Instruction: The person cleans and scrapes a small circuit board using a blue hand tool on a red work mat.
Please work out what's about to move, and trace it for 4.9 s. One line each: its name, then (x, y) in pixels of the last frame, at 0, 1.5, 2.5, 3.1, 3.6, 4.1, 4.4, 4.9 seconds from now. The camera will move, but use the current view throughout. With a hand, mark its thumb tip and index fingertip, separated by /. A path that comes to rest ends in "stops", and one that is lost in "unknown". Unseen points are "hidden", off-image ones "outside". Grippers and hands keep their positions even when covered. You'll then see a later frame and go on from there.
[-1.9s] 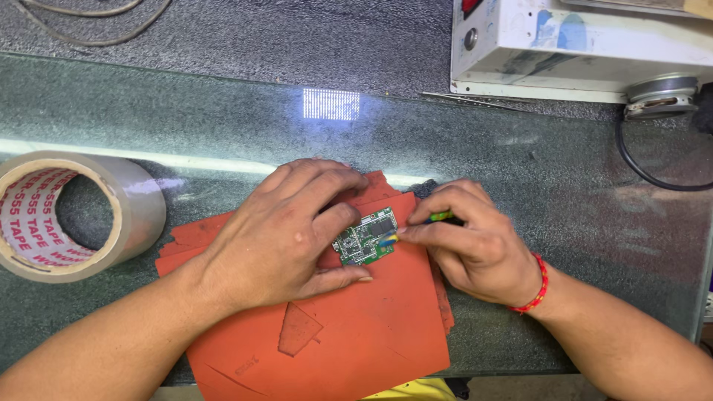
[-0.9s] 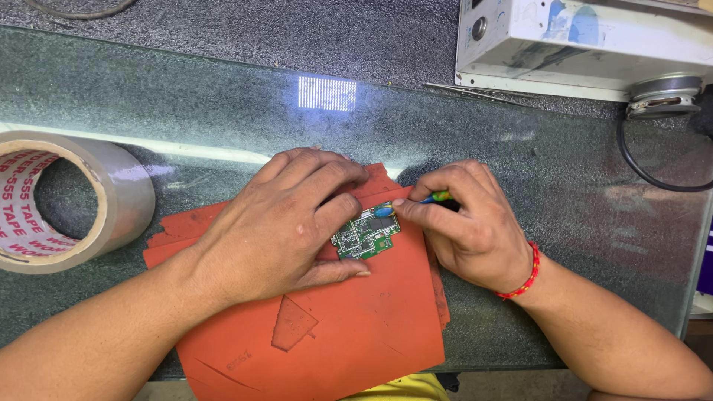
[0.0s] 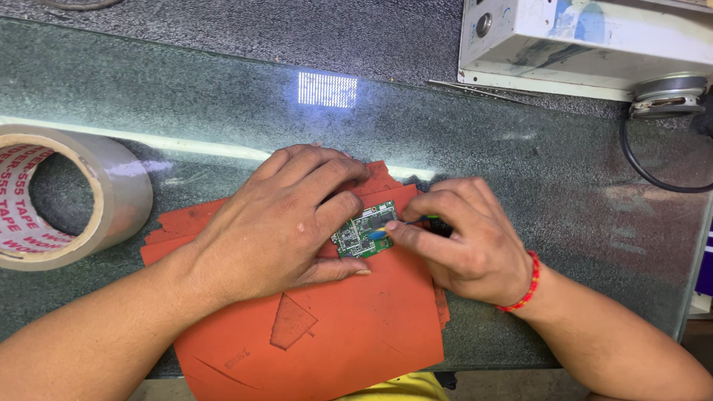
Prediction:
blue-tipped hand tool with green handle: (382, 233) (392, 216) (390, 221) (375, 233) (378, 230) (391, 215) (381, 235) (398, 232)
left hand: (358, 274)/(352, 209) outside (352, 392)/(353, 338) (361, 270)/(355, 212) (353, 274)/(348, 210) (353, 269)/(351, 213) (355, 270)/(349, 214) (359, 270)/(350, 221)
right hand: (401, 243)/(393, 232) (419, 220)/(408, 211) (409, 220)/(400, 212) (411, 230)/(384, 228) (403, 234)/(387, 228) (419, 213)/(400, 207) (404, 236)/(388, 232) (411, 229)/(405, 226)

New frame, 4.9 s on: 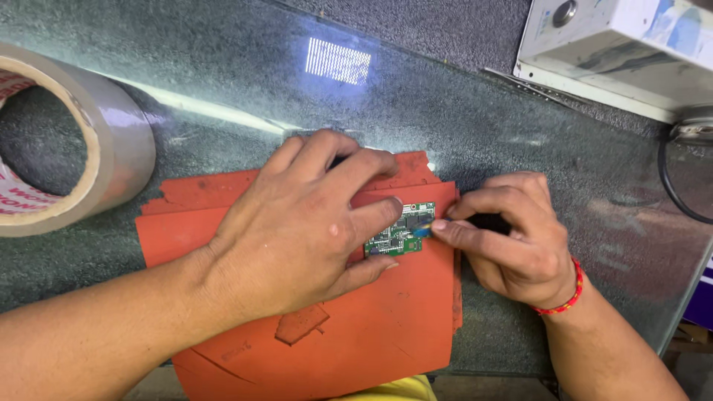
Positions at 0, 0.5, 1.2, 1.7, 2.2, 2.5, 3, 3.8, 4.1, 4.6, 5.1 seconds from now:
blue-tipped hand tool with green handle: (426, 231) (429, 215) (423, 221) (419, 235) (418, 214) (441, 215) (438, 231) (427, 226) (413, 218) (413, 221) (411, 229)
left hand: (384, 269)/(382, 215) (386, 269)/(389, 212) (382, 264)/(392, 208) (381, 265)/(392, 206) (384, 267)/(396, 208) (386, 270)/(395, 211) (385, 268)/(396, 209) (383, 266)/(396, 210) (383, 269)/(396, 212) (383, 266)/(395, 208) (382, 265)/(392, 208)
right hand: (439, 229)/(436, 226) (439, 218)/(440, 213) (441, 222)/(433, 218) (432, 235)/(431, 232) (436, 220)/(432, 216) (460, 215)/(454, 214) (460, 230)/(449, 229) (444, 227)/(439, 225) (430, 224)/(429, 222) (429, 230)/(426, 221) (436, 233)/(423, 227)

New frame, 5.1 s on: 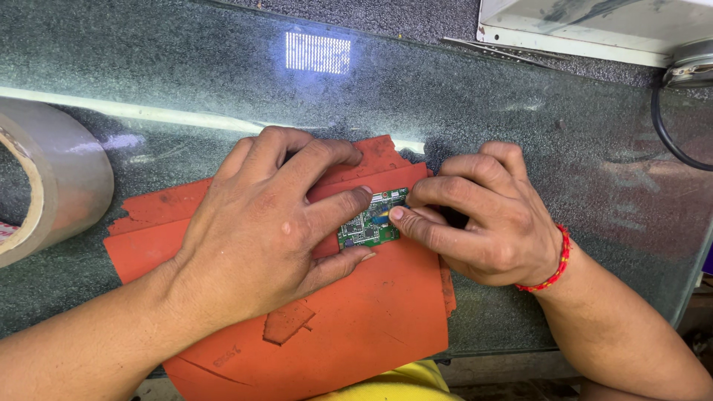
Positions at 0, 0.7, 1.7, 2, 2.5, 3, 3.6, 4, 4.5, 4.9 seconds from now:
blue-tipped hand tool with green handle: (383, 218) (400, 224) (413, 218) (406, 224) (398, 218) (381, 209) (394, 224) (399, 204) (413, 222) (397, 219)
right hand: (411, 219)/(395, 215) (414, 225)/(409, 219) (430, 216)/(422, 214) (423, 225)/(417, 221) (417, 216)/(406, 213) (400, 211)/(392, 209) (410, 223)/(403, 217) (426, 200)/(413, 201) (433, 216)/(423, 217) (418, 217)/(408, 216)

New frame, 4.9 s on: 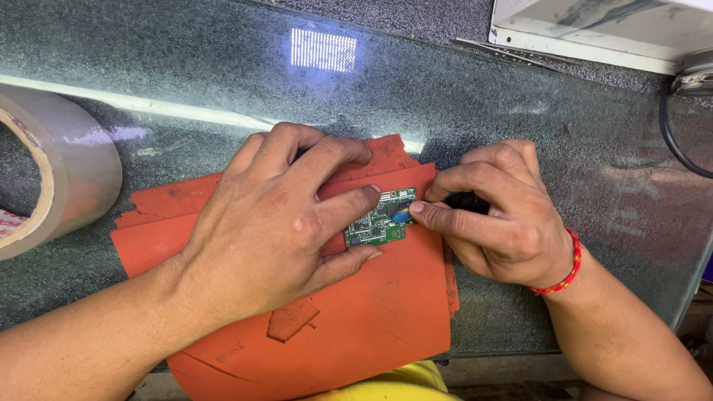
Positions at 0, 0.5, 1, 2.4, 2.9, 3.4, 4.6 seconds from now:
blue-tipped hand tool with green handle: (404, 215) (385, 208) (402, 221) (407, 205) (398, 226) (410, 198) (391, 219)
right hand: (425, 213)/(416, 212) (407, 214)/(399, 210) (421, 223)/(417, 220) (427, 205)/(418, 201) (417, 229)/(406, 222) (435, 199)/(424, 197) (410, 222)/(402, 217)

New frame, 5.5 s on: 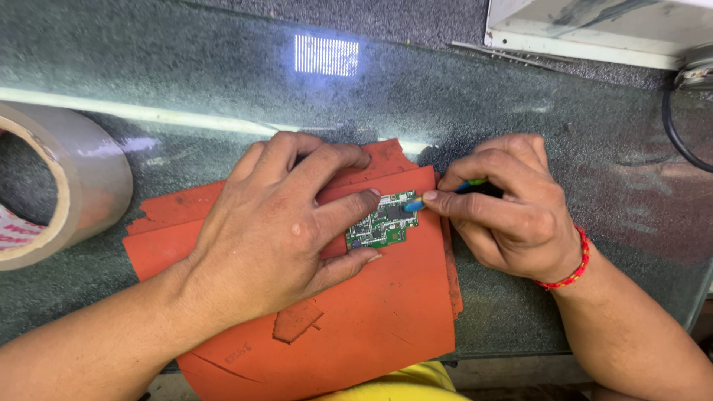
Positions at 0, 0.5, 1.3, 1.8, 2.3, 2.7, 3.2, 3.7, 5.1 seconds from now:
blue-tipped hand tool with green handle: (417, 204) (403, 213) (411, 221) (420, 204) (402, 225) (405, 221) (402, 208) (403, 230) (420, 224)
right hand: (442, 203)/(430, 201) (426, 217)/(417, 212) (435, 221)/(423, 218) (441, 208)/(436, 204) (425, 228)/(418, 224) (431, 223)/(419, 221) (422, 207)/(416, 208) (423, 232)/(421, 230) (442, 224)/(432, 221)

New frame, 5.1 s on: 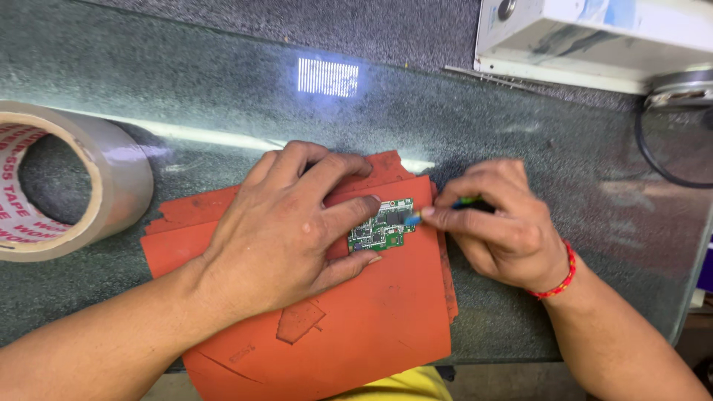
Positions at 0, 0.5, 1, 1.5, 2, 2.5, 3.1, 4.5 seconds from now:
blue-tipped hand tool with green handle: (416, 219) (416, 220) (409, 226) (390, 227) (381, 235) (410, 238) (408, 223) (392, 220)
left hand: (362, 261)/(370, 205) (364, 262)/(368, 203) (365, 260)/(367, 203) (364, 260)/(356, 202) (355, 268)/(350, 197) (356, 267)/(351, 199) (382, 281)/(401, 160) (377, 269)/(392, 156)
right hand: (436, 220)/(427, 216) (431, 221)/(429, 219) (427, 226)/(419, 225) (427, 230)/(407, 224) (417, 238)/(398, 230) (441, 237)/(427, 230) (434, 223)/(422, 217) (418, 223)/(406, 218)

